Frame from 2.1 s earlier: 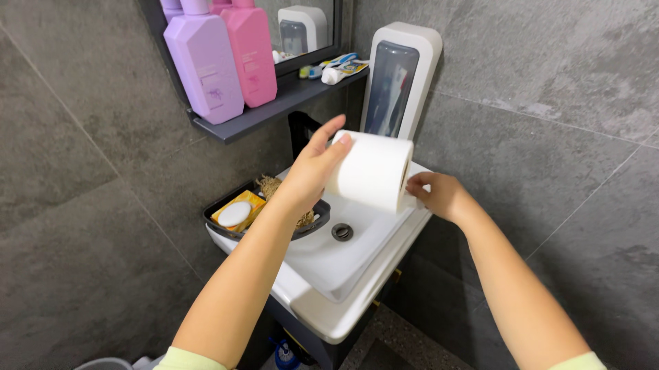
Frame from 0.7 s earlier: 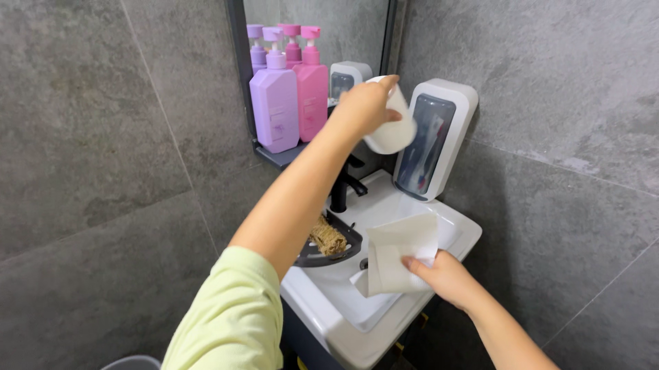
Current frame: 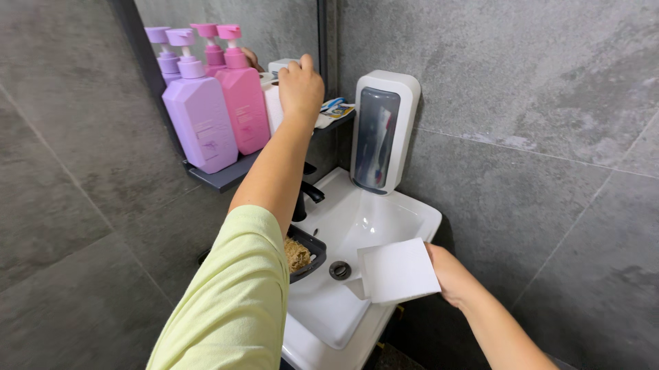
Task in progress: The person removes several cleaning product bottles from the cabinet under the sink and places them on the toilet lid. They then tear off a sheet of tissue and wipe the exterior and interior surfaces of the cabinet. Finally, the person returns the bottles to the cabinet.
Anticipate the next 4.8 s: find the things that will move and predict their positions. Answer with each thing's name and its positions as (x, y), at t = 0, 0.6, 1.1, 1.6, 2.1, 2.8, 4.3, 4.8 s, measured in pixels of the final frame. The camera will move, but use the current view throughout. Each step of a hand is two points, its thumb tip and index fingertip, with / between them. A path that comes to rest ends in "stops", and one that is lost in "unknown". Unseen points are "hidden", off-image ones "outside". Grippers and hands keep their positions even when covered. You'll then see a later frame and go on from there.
white toilet paper roll: (278, 106) (299, 140) (299, 140) (299, 140) (299, 140) (299, 140) hidden hidden
white tissue sheet: (397, 271) (415, 299) (393, 278) (379, 296) (374, 322) (366, 362) (287, 363) outside
left hand: (311, 80)/(307, 79) (425, 276)/(412, 215) (382, 244)/(383, 240) (363, 263)/(360, 258) (382, 279)/(375, 265) (383, 279)/(379, 272) outside/(289, 369) outside
right hand: (409, 255)/(399, 252) (410, 264)/(409, 259) (399, 265)/(396, 248) (382, 300)/(389, 281) (418, 232)/(421, 227) (376, 343)/(378, 322) (279, 350)/(278, 335) (276, 358)/(278, 333)

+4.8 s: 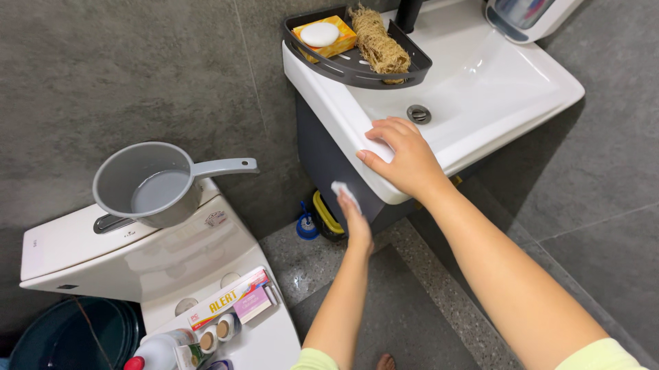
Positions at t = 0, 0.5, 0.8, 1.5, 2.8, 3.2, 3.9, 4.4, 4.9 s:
white tissue sheet: (344, 193) (341, 152) (319, 147) (298, 99) (394, 218) (308, 90) (359, 239) (397, 271) (388, 216)
left hand: (344, 199)/(341, 190) (351, 172)/(347, 157) (322, 157)/(321, 147) (301, 118)/(300, 105) (381, 201)/(369, 180) (312, 105)/(317, 94) (354, 231)/(348, 219) (379, 254)/(400, 259) (375, 233)/(382, 224)
right hand: (362, 157)/(371, 137) (366, 157)/(374, 136) (369, 158)/(378, 136) (369, 160)/(376, 137) (378, 159)/(387, 138) (378, 156)/(388, 134) (396, 139)/(404, 129) (397, 284)/(403, 261) (407, 207)/(428, 190)

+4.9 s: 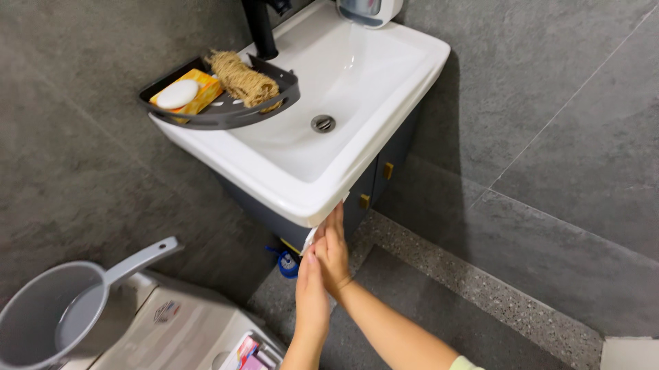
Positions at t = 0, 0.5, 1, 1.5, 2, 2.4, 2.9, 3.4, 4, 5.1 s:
white tissue sheet: (313, 234) (417, 100) (392, 165) (371, 204) (394, 134) (360, 187) (340, 247) (369, 184) (382, 183) (434, 171)
gray cabinet door with gold handle: (395, 154) (395, 154) (395, 154) (395, 154) (395, 154) (395, 154) (395, 154) (395, 154) (395, 154) (418, 134)
left hand: (311, 256)/(320, 241) (348, 223)/(350, 218) (368, 212)/(361, 209) (358, 223)/(351, 220) (356, 234)/(351, 232) (335, 264)/(331, 260) (321, 297)/(316, 288) (313, 342)/(309, 330) (350, 299)/(344, 287) (435, 160)/(420, 160)
right hand: (325, 217)/(338, 190) (412, 97)/(414, 89) (392, 164)/(389, 165) (374, 200)/(375, 192) (394, 140)/(401, 128) (354, 196)/(364, 173) (337, 250)/(346, 237) (366, 188)/(368, 173) (388, 187)/(388, 175) (432, 164)/(430, 155)

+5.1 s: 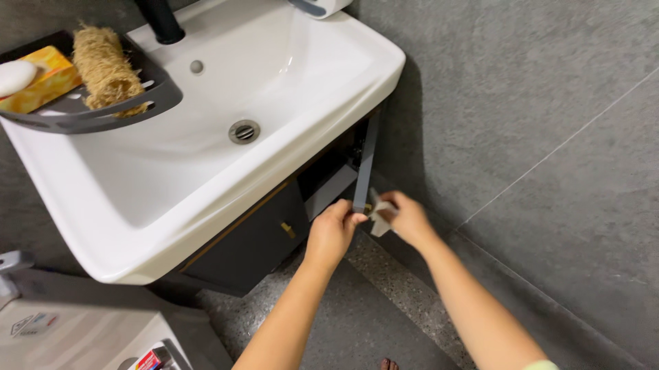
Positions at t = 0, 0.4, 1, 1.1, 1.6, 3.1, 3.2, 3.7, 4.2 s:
white tissue sheet: (382, 217) (420, 183) (438, 150) (430, 142) (389, 166) (383, 157) (412, 169) (408, 159) (401, 217)
gray cabinet door with gold handle: (367, 170) (392, 164) (398, 172) (398, 173) (423, 170) (412, 172) (399, 166) (397, 170) (407, 166)
left hand: (367, 215)/(351, 210) (431, 211)/(421, 204) (456, 185)/(448, 178) (454, 195)/(446, 187) (377, 215)/(374, 210) (388, 159)/(379, 162) (417, 174)/(408, 167) (428, 176)/(421, 160) (416, 222)/(406, 211)
right hand: (381, 209)/(382, 195) (433, 197)/(417, 175) (449, 172)/(431, 147) (443, 170)/(426, 143) (394, 194)/(386, 172) (423, 147)/(421, 135) stops

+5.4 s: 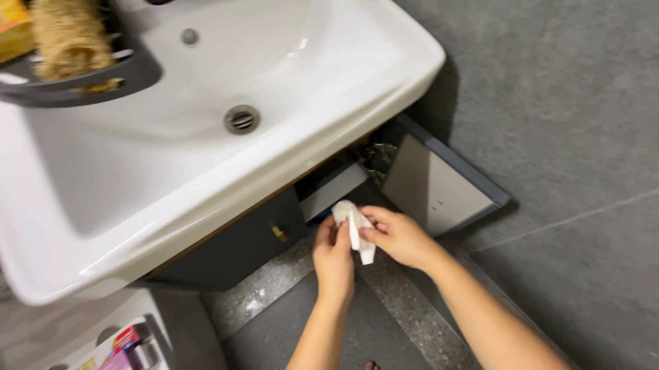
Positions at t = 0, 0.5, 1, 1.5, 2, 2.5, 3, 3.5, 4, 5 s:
white tissue sheet: (355, 228) (314, 196) (329, 235) (283, 342) (158, 321) (198, 318) (240, 299) (205, 290) (236, 346) (218, 287)
gray cabinet door with gold handle: (239, 245) (241, 244) (233, 282) (204, 330) (203, 355) (189, 330) (194, 327) (195, 332) (197, 327) (200, 332)
left hand: (343, 224)/(342, 214) (294, 243)/(271, 234) (319, 272)/(241, 265) (267, 368)/(187, 333) outside/(188, 346) (158, 344)/(166, 322) (154, 339)/(160, 325) stops
right hand: (363, 227)/(362, 205) (313, 186)/(300, 179) (331, 256)/(323, 248) (280, 363)/(277, 345) (200, 310)/(163, 317) (203, 337)/(196, 327) (238, 300)/(236, 298) (212, 302)/(211, 294) (240, 354)/(240, 342) (215, 294)/(213, 285)

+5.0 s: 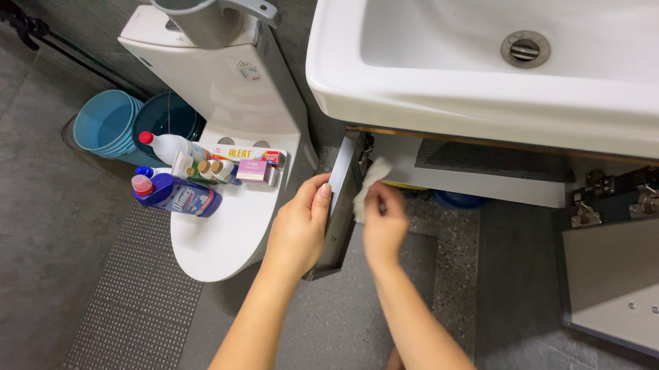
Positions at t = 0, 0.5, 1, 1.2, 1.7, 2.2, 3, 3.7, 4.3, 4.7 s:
white tissue sheet: (370, 185) (358, 176) (360, 170) (358, 188) (342, 237) (366, 201) (477, 201) (497, 213) (516, 224) (552, 178)
gray cabinet door with gold handle: (339, 206) (339, 207) (346, 211) (345, 214) (350, 205) (350, 215) (338, 221) stops
dark gray mesh mat: (492, 160) (492, 160) (492, 160) (492, 160) (492, 160) (492, 160) (492, 160) (490, 176) (487, 218) (460, 217)
left hand: (326, 184)/(328, 176) (329, 184)/(329, 176) (357, 166)/(332, 149) (355, 166)/(332, 148) (356, 167)/(333, 149) (358, 166)/(336, 147) (454, 218)/(456, 206) (461, 162)/(440, 154) (460, 226)/(448, 216) (452, 214)/(429, 184)
right hand: (364, 189)/(366, 179) (367, 174)/(368, 165) (368, 163)/(367, 154) (361, 183)/(364, 174) (343, 230)/(345, 225) (368, 202)/(369, 195) (482, 211)/(481, 198) (527, 178)/(529, 171) (507, 223)/(507, 206) (541, 200)/(546, 186)

